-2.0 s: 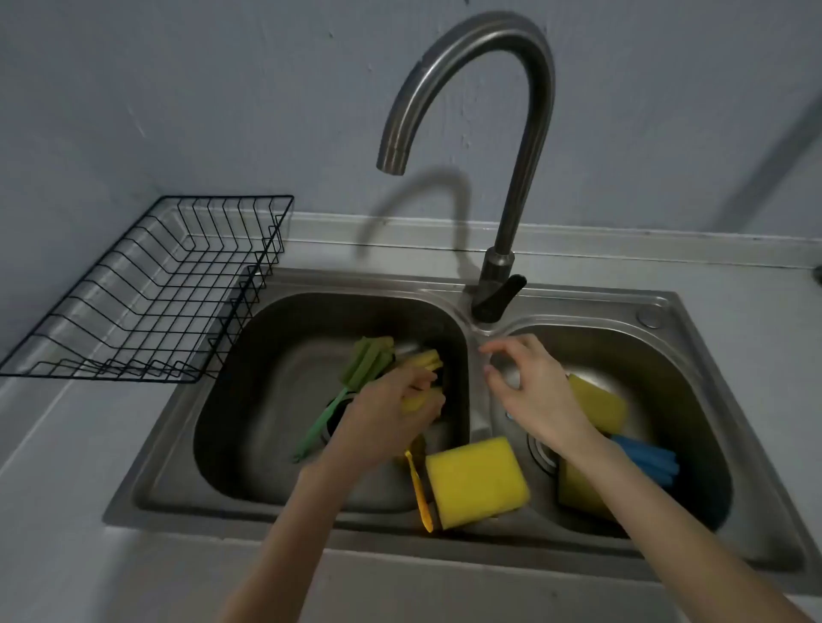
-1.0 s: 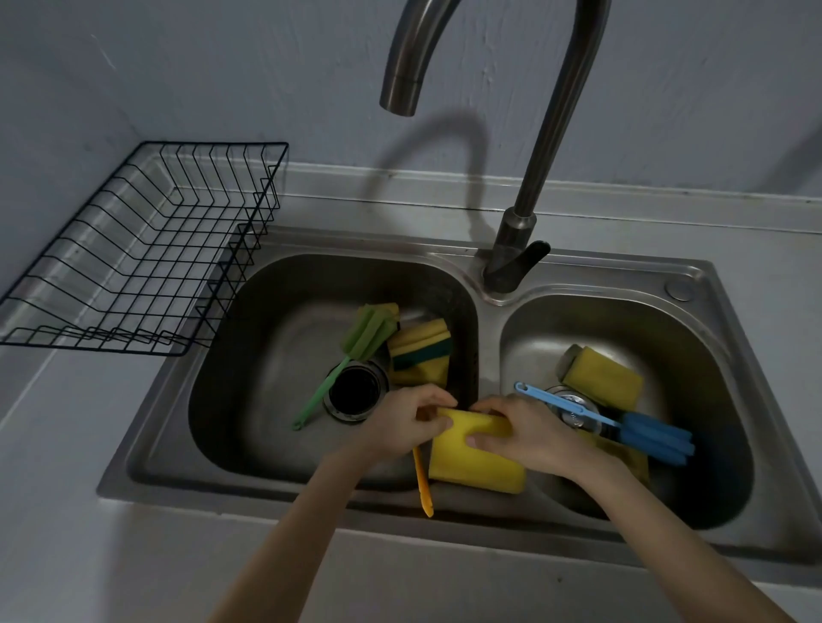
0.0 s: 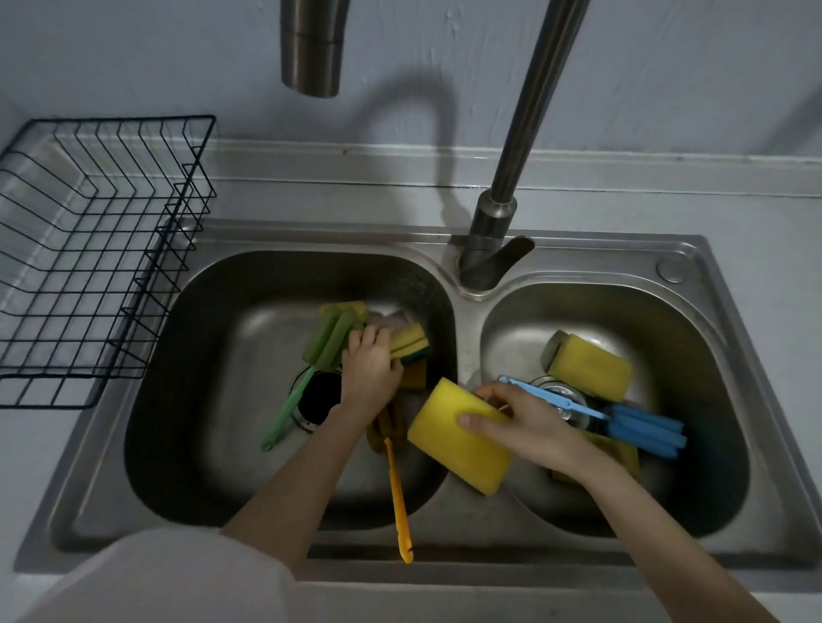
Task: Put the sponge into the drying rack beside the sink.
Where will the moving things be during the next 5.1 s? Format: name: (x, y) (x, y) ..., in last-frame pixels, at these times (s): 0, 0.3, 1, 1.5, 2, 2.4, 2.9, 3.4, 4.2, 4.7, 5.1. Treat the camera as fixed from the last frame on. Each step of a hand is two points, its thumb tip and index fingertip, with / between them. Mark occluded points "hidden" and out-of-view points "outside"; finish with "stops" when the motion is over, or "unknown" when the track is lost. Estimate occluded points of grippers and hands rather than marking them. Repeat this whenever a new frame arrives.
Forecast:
yellow sponge with dark green scouring pad: (462, 435) (473, 426) (343, 377) (128, 319) (33, 172) (59, 170) (86, 197) (73, 192) (95, 189) stops
yellow sponge with green scouring pad: (405, 343) (400, 349) (229, 386) (52, 346) outside (14, 247) (36, 255) (56, 254) (75, 242) (71, 234) (70, 234)
left hand: (392, 356)/(386, 324) (392, 359)/(379, 325) (230, 372)/(207, 325) (32, 340)/(2, 296) outside outside (12, 258)/outside (7, 251)/outside (55, 250)/(75, 247) (31, 246)/(45, 238) outside/(19, 200)
right hand: (456, 413)/(461, 394) (476, 387)/(477, 376) (339, 357)/(386, 322) (144, 366)/(192, 263) (45, 191)/(63, 132) (72, 194)/(63, 131) (98, 212)/(85, 161) (48, 174)/(80, 145) (92, 221)/(121, 208) (94, 220)/(122, 217) (78, 198)/(92, 161)

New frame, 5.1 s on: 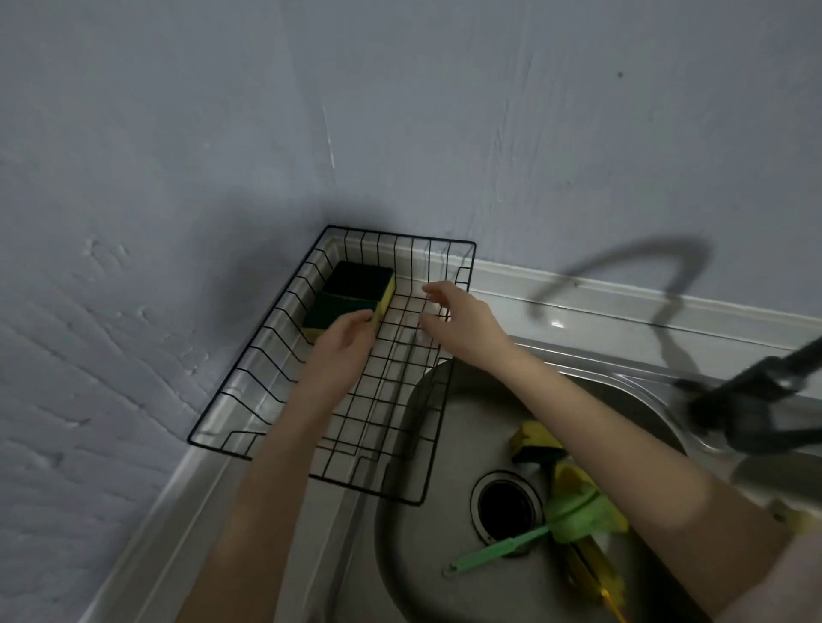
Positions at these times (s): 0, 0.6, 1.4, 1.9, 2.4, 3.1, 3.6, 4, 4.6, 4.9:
yellow sponge with dark green scouring pad: (536, 442) (536, 442) (542, 440) (536, 449) (513, 433) (538, 388) (425, 368) (283, 391) (270, 395) (272, 396)
yellow sponge with green scouring pad: (584, 489) (584, 489) (576, 487) (571, 487) (582, 450) (598, 377) (487, 355) (386, 329) (323, 352) (320, 350)
left hand: (374, 324)/(376, 306) (553, 472)/(555, 442) (554, 462)/(528, 408) (536, 466)/(526, 433) (524, 458)/(501, 436) (566, 419)/(536, 410) (432, 397)/(399, 379) (252, 397)/(222, 391) (218, 391)/(214, 394) (214, 391)/(211, 390)
right hand: (424, 313)/(427, 282) (600, 452)/(602, 409) (611, 508)/(598, 463) (607, 518)/(590, 464) (606, 476)/(620, 449) (591, 427)/(630, 386) (491, 411)/(514, 357) (388, 366)/(410, 309) (329, 376)/(332, 329) (331, 374)/(335, 333)

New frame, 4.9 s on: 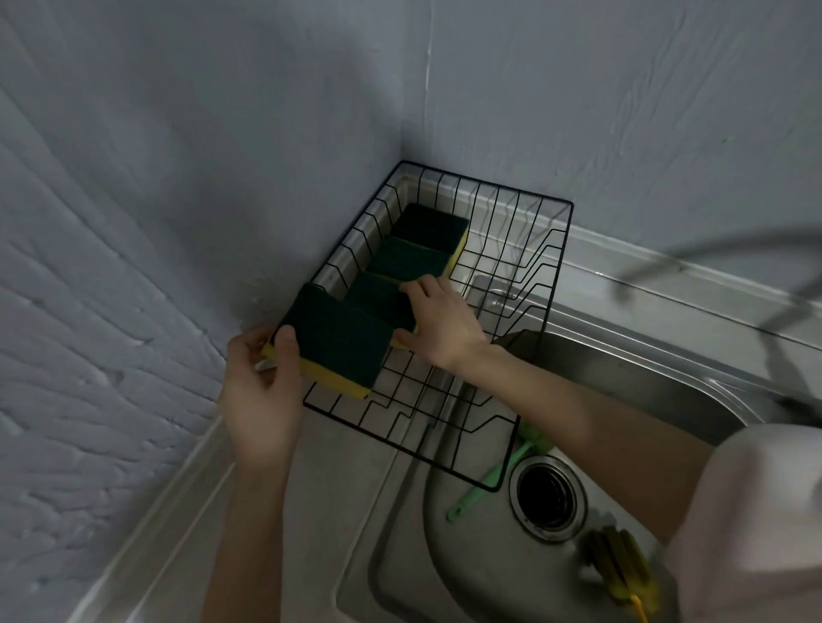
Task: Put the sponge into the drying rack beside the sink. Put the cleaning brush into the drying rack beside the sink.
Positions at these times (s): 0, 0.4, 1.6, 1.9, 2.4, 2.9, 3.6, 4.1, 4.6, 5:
yellow sponge with dark green scouring pad: (330, 340) (330, 340) (361, 357) stops
left hand: (280, 327)/(275, 325) (280, 329)/(277, 326) (334, 345)/(318, 339) (342, 345)/(324, 331) (485, 395)/(468, 361) (722, 599)/(695, 514) outside outside outside outside
right hand: (394, 327)/(401, 283) (393, 325)/(400, 278) (393, 354)/(396, 355) (418, 349)/(418, 342) (571, 442)/(564, 380) (787, 621)/(784, 538) outside outside outside outside

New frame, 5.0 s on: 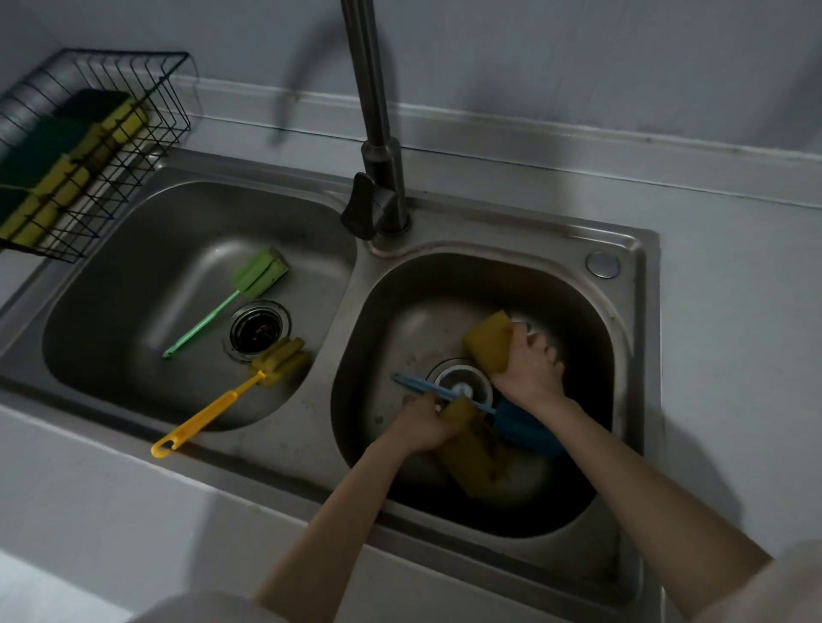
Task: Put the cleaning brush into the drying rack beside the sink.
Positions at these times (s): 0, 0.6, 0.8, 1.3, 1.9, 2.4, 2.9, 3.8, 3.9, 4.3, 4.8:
yellow sponge with green scouring pad: (491, 342) (405, 268) (334, 257) (130, 170) outside (39, 96) (91, 75) (70, 84) stops
stained yellow sponge with green scouring pad: (467, 446) (351, 351) (271, 327) (90, 292) outside outside outside outside outside (13, 96) (26, 110)
left hand: (465, 419)/(446, 400) (337, 317)/(324, 282) (266, 281)/(255, 245) (47, 244)/(44, 213) outside outside outside outside outside outside outside
right hand: (485, 371)/(513, 321) (365, 297)/(423, 207) (286, 284)/(323, 158) (16, 195)/(107, 108) outside outside/(7, 48) (63, 74)/(79, 39) (36, 62)/(64, 37) (18, 55)/(45, 74) (18, 86)/(34, 89) (26, 113)/(38, 103)

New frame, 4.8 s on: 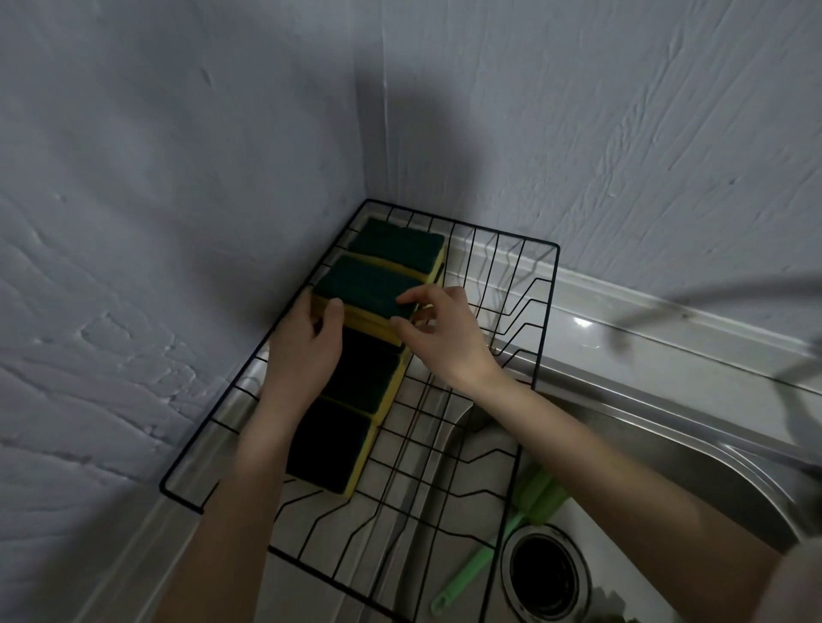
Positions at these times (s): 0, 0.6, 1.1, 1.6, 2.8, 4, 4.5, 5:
orange-handled sponge brush: outside outside outside outside outside (634, 411) (569, 283) (550, 303)
left hand: (334, 292)/(332, 275) (345, 305)/(335, 275) (554, 401)/(552, 361) outside outside (558, 595)/(578, 507) (498, 324)/(505, 279) (480, 317)/(487, 281)
right hand: (391, 316)/(396, 296) (426, 305)/(429, 277) (622, 420)/(615, 371) outside/(681, 622) outside outside (730, 246)/(714, 240) (633, 289)/(619, 284)

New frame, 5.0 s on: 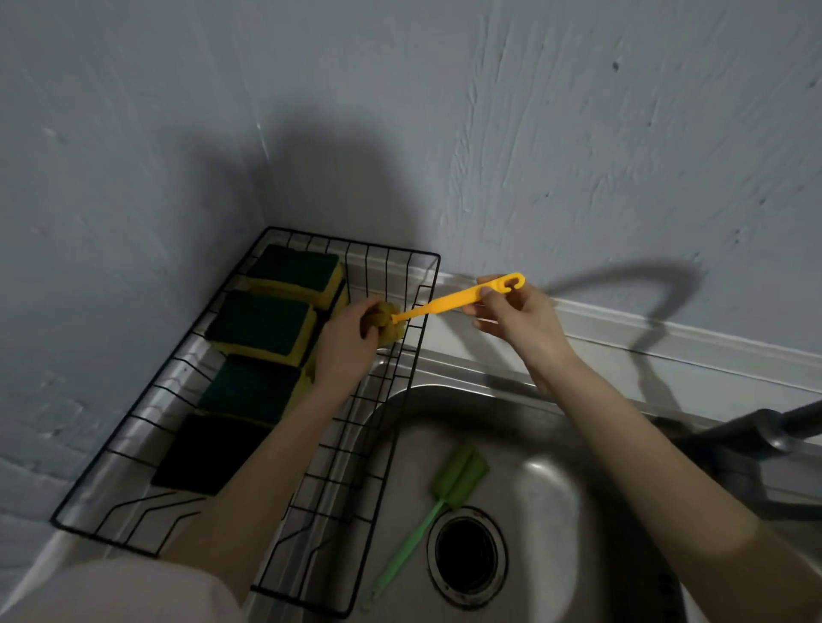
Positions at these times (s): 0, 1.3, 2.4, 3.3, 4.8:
green-handled sponge brush: (432, 515) (432, 515) (446, 525) (593, 509) (420, 358)
left hand: (372, 325)/(378, 292) (487, 502)/(486, 460) (442, 552)/(433, 540) (517, 576)/(494, 483) (354, 380)/(358, 339)
right hand: (483, 287)/(473, 284) (499, 469)/(492, 441) (459, 500)/(438, 467) (541, 502)/(545, 525) (490, 333)/(486, 334)

